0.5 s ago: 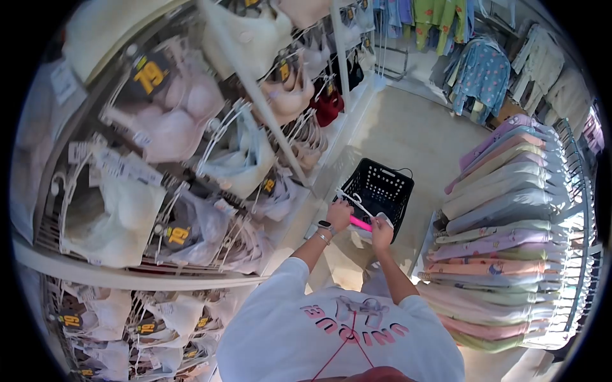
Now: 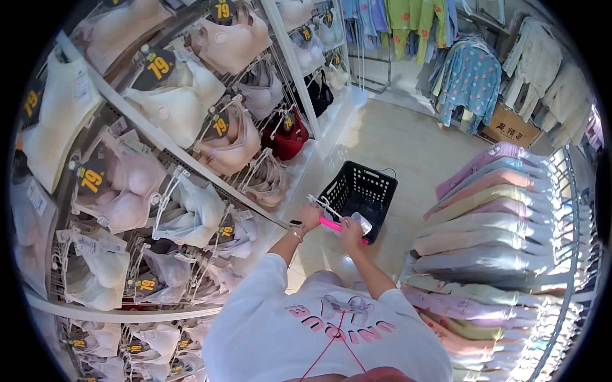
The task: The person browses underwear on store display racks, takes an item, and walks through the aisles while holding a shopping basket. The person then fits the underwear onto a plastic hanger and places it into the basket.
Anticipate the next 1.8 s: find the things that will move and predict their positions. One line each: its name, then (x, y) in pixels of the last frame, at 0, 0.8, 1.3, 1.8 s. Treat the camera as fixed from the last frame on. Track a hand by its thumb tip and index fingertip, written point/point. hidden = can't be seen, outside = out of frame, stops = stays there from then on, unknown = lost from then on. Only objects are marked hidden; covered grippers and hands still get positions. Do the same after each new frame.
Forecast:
black shopping basket with pink handle: (358, 199) (371, 124) (379, 101) (394, 91)
white plastic hanger with tag: (335, 212) (364, 136) (375, 114) (384, 103)
left hand: (321, 217)/(320, 216) (358, 143)/(358, 143) (371, 120)/(371, 119) (380, 106)/(380, 105)
right hand: (343, 220)/(343, 220) (378, 143)/(379, 145) (389, 118)/(390, 121) (394, 105)/(394, 108)

